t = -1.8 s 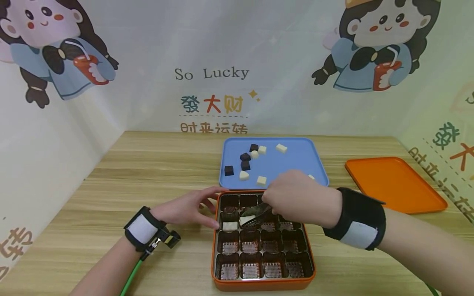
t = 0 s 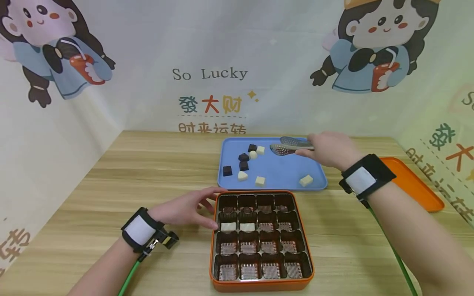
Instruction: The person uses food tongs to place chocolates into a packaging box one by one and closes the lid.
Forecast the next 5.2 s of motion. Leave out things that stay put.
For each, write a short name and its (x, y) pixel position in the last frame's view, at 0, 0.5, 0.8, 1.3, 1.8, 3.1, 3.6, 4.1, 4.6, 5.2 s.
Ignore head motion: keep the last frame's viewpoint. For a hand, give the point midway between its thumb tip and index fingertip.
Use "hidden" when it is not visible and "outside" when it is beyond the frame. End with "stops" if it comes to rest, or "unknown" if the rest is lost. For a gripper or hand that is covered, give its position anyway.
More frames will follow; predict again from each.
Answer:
metal food tongs: (293, 146) (289, 145) (290, 145) (291, 149) (291, 147) (286, 212) (276, 216) (271, 222) (269, 226) (289, 202)
rectangular white chocolate: hidden hidden hidden (279, 149) (278, 145) (270, 219) (267, 221) (266, 225) stops
right hand: (292, 150) (289, 148) (290, 150) (292, 153) (292, 151) (296, 209) (283, 206) (272, 201) (268, 202) (296, 199)

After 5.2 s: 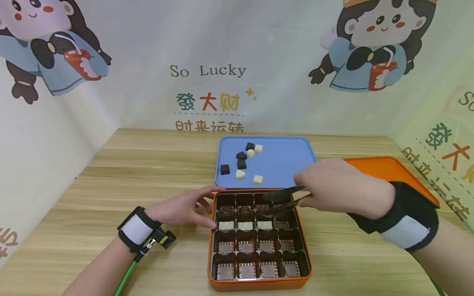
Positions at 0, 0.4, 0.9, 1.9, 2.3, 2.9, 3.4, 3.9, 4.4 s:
metal food tongs: (286, 200) (321, 166) (318, 170) (319, 174) (308, 189) (286, 217) (284, 222) (286, 222) (302, 203)
rectangular white chocolate: (305, 179) (305, 179) (305, 179) (303, 178) (289, 193) (283, 219) (281, 224) stops
right hand: (293, 197) (317, 169) (317, 166) (318, 174) (315, 189) (297, 201) (285, 200) (284, 201) (304, 199)

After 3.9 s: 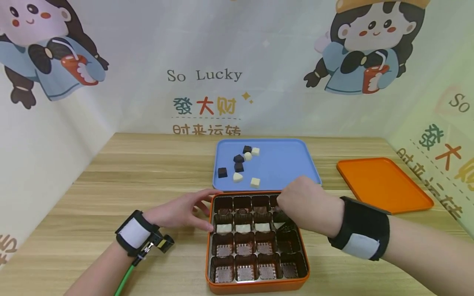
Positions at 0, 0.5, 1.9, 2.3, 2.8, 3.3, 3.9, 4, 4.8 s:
metal food tongs: (283, 224) (299, 204) (249, 161) (248, 162) (254, 161) (256, 197) (228, 239) (224, 243) (244, 215)
square dark chocolate: (238, 168) (238, 168) (238, 168) (238, 167) (239, 163) (237, 202) (219, 242) (219, 243) (222, 247)
right hand: (281, 202) (301, 200) (252, 157) (253, 156) (260, 161) (263, 190) (243, 227) (239, 229) (222, 227)

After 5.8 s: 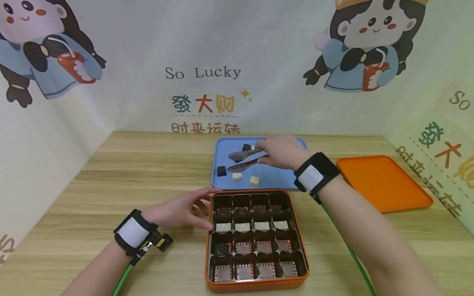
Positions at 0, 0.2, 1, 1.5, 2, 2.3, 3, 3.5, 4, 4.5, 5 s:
metal food tongs: (248, 159) (244, 156) (231, 163) (245, 155) (267, 202) (259, 228) (242, 242) (242, 243) (271, 167) (249, 149) (243, 151)
square dark chocolate: (221, 171) (221, 171) (222, 170) (230, 161) (249, 208) (244, 236) (244, 243) (244, 247) stops
right hand: (250, 158) (244, 154) (234, 158) (250, 157) (273, 195) (268, 217) (248, 226) (249, 224) (273, 168) (252, 143) (247, 142)

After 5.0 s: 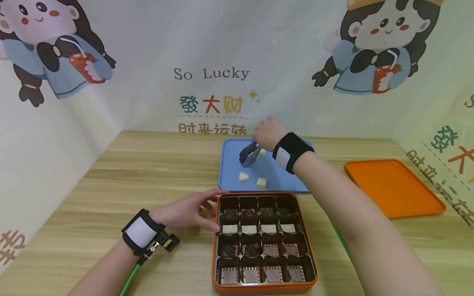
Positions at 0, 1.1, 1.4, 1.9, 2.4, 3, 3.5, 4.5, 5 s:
metal food tongs: (250, 152) (277, 183) (285, 216) (284, 236) (271, 243) (277, 234) (276, 152) (264, 145) (264, 144)
square dark chocolate: (244, 159) (255, 190) (266, 222) (273, 240) (270, 245) (271, 250) stops
right hand: (254, 144) (282, 179) (292, 206) (294, 223) (278, 228) (288, 219) (280, 155) (267, 143) (268, 143)

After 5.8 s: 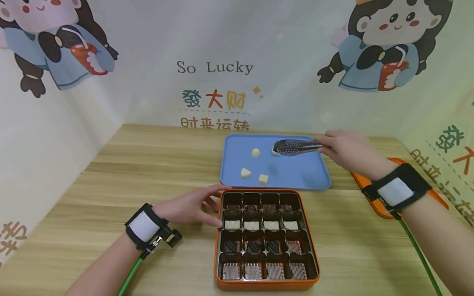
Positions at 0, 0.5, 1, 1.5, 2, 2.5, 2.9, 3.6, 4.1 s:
metal food tongs: (300, 146) (325, 216) (315, 234) (296, 241) (295, 241) (309, 211) (299, 151) (289, 147) (291, 151)
square dark chocolate: (280, 147) (298, 217) (294, 238) (293, 243) stops
right hand: (304, 147) (331, 206) (323, 224) (306, 225) (301, 221) (312, 205) (299, 153) (288, 147) (289, 152)

